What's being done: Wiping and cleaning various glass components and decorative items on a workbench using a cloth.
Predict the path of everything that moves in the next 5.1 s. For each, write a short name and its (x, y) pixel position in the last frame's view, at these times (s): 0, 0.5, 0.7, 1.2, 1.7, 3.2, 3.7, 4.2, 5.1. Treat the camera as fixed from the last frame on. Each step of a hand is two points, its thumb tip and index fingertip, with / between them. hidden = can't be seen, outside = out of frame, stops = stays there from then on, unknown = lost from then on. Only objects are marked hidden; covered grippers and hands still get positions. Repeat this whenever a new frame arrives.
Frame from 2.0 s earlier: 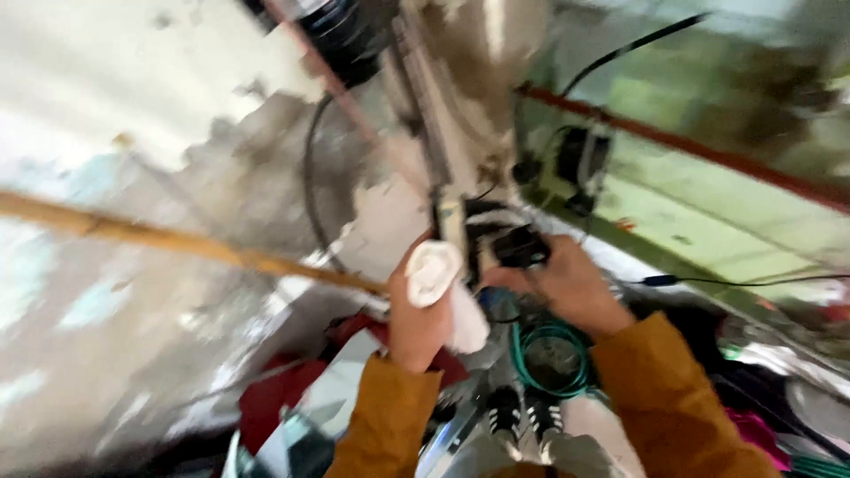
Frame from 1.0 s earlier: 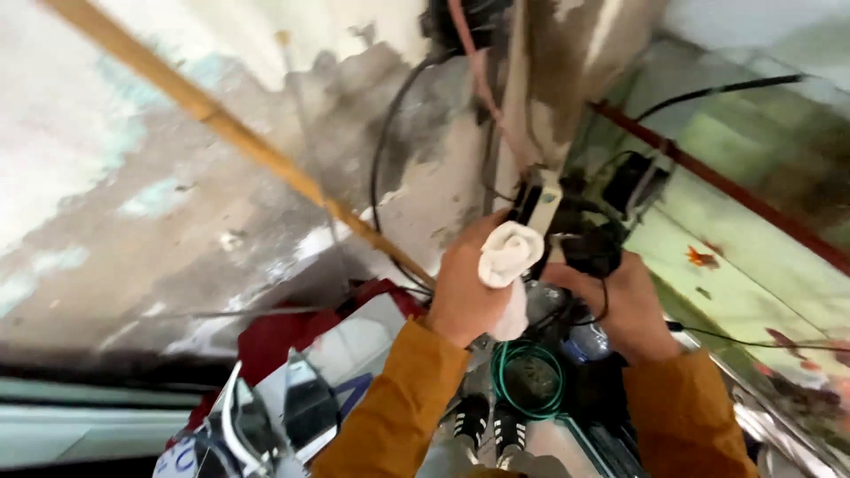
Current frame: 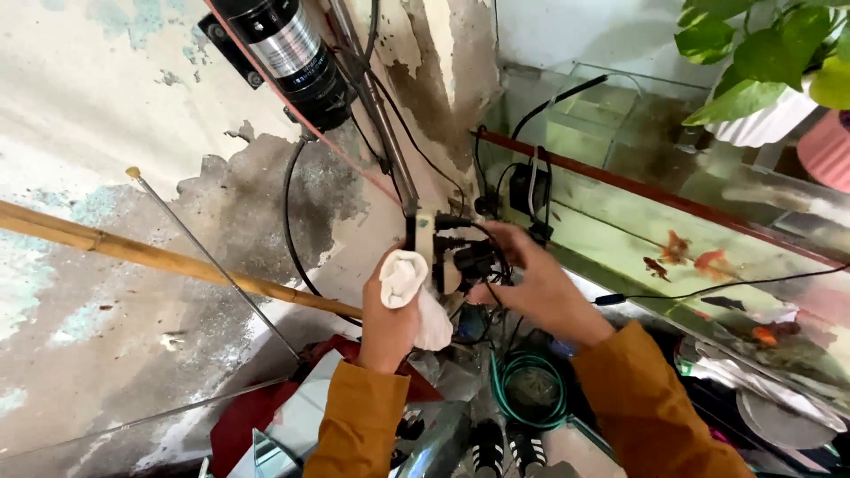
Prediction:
white cloth: (412, 292) (408, 297) (404, 292) (401, 289) (394, 272) (375, 270) (371, 295) (355, 276) (363, 261)
beige power strip: (425, 242) (421, 244) (413, 239) (410, 239) (406, 227) (399, 255) (391, 253) (382, 251) (371, 219)
black power adapter: (477, 259) (469, 260) (464, 258) (462, 250) (460, 242) hidden hidden (438, 262) (437, 221)
left hand: (413, 283)/(408, 242) (410, 278)/(406, 243) (406, 272)/(419, 270) (413, 273)/(404, 258) (402, 259)/(388, 231) (387, 260)/(376, 243) (381, 269)/(374, 256) (373, 261)/(361, 249) (378, 246)/(364, 222)
right hand: (470, 292)/(480, 237) (487, 269)/(477, 233) (479, 274)/(466, 231) (472, 259)/(473, 232) (452, 259)/(451, 236) unknown

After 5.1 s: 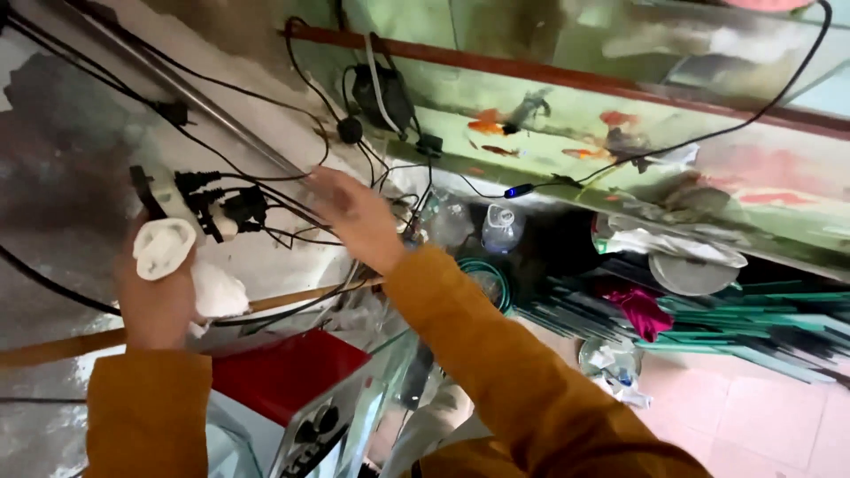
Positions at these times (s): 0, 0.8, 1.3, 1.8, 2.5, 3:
white cloth: (179, 263) (173, 262) (169, 257) (168, 256) (161, 262) (140, 272)
beige power strip: (169, 202) (160, 200) (157, 192) (155, 193) (142, 190) (133, 189)
left hand: (192, 238)/(161, 209) (189, 241)/(147, 209) (187, 235)/(158, 208) (184, 234)/(158, 215) (176, 239)/(125, 215) (152, 241)/(88, 228)
right hand: (325, 201)/(316, 174) (501, 199)/(511, 185) (501, 200)/(511, 185) (500, 202)/(505, 190) (500, 204)/(509, 188) (509, 201)/(513, 189)

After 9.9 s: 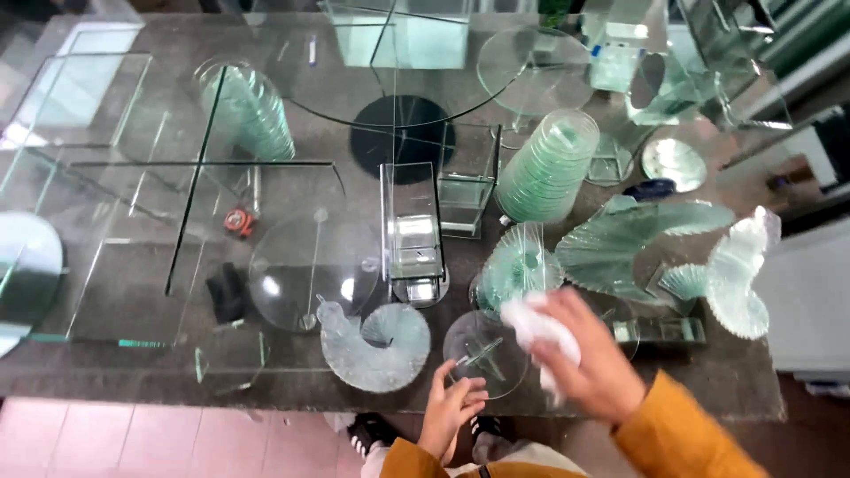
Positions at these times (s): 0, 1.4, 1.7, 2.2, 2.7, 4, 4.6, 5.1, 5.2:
white cloth: (541, 336) (470, 372) (479, 382) (512, 370) (507, 353) (519, 359) (481, 379) (476, 362) (463, 392)
small round glass stand: (483, 355) (485, 379) (489, 376) (492, 376) (497, 380) (502, 382) (481, 387) stops
left hand: (464, 375)/(455, 362) (462, 393)/(466, 383) (462, 394)/(469, 385) (471, 393)/(474, 385) (476, 397)/(479, 388) (463, 378)/(466, 377) (453, 398)/(455, 395) (453, 401)/(454, 404) (452, 406)/(456, 399)
right hand: (534, 344)/(524, 311) (492, 386)/(468, 373) (496, 407)/(478, 387) (524, 389)/(512, 365) (512, 371)/(512, 349) (521, 380)/(521, 358) (485, 403)/(487, 370) (474, 381)/(475, 356) (466, 408)/(459, 380)

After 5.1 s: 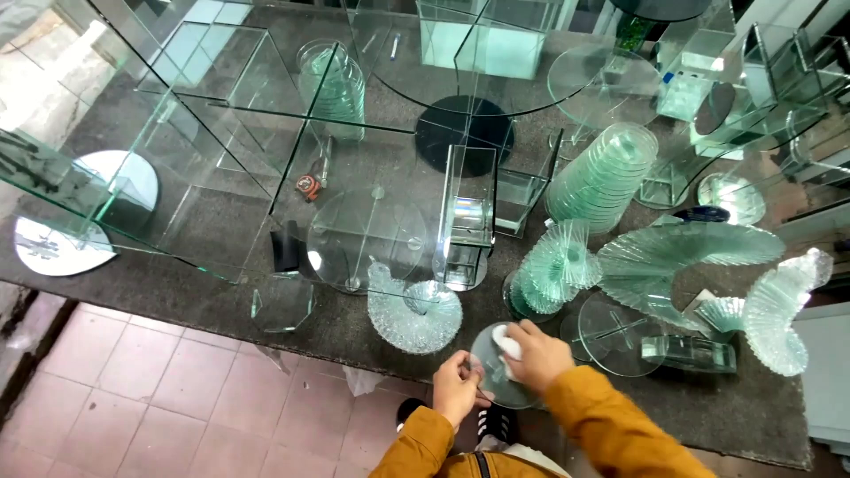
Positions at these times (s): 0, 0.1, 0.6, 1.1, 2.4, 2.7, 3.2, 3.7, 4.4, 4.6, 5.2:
white cloth: (506, 341) (489, 366) (505, 376) (518, 340) (498, 334) (515, 338) (499, 342) (494, 357) (538, 360) (490, 337) (515, 370)
right hand: (501, 358)/(506, 335) (489, 380)/(487, 354) (504, 397)/(507, 371) (512, 346)/(521, 331) (495, 352)/(504, 333) (509, 352)/(522, 336) (497, 359)/(502, 341) (498, 380)/(495, 356) (538, 368)/(542, 348) (494, 354)/(489, 337) (511, 386)/(513, 370)

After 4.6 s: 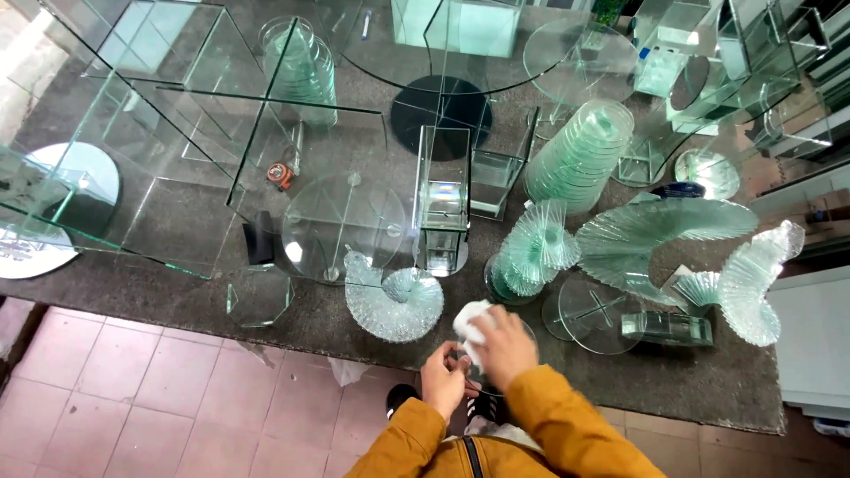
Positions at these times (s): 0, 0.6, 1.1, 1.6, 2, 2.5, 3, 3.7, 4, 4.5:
white cloth: (471, 325) (498, 356) (516, 349) (504, 322) (512, 327) (500, 322) (552, 371) (515, 342) (519, 356) (533, 343)
small round glass stand: (497, 353) (497, 351) (500, 351) (500, 350) (503, 352) (502, 349) (509, 363) (482, 337) stops
left hand: (466, 357)/(468, 349) (467, 358)/(470, 356) (471, 358)/(472, 358) (472, 356)/(472, 360) (475, 360)/(475, 360) (474, 359)/(475, 361) (479, 362)/(482, 359) (497, 385)/(497, 306) (501, 388)/(502, 306) (512, 384)/(501, 308)
right hand: (477, 342)/(471, 325) (494, 373)/(496, 357) (516, 362)/(517, 345) (499, 326)/(509, 315) (506, 333)/(517, 324) (496, 329)/(500, 316) (548, 354)/(543, 359) (500, 330)/(511, 343) (503, 350)/(509, 362) (521, 346)/(537, 343)

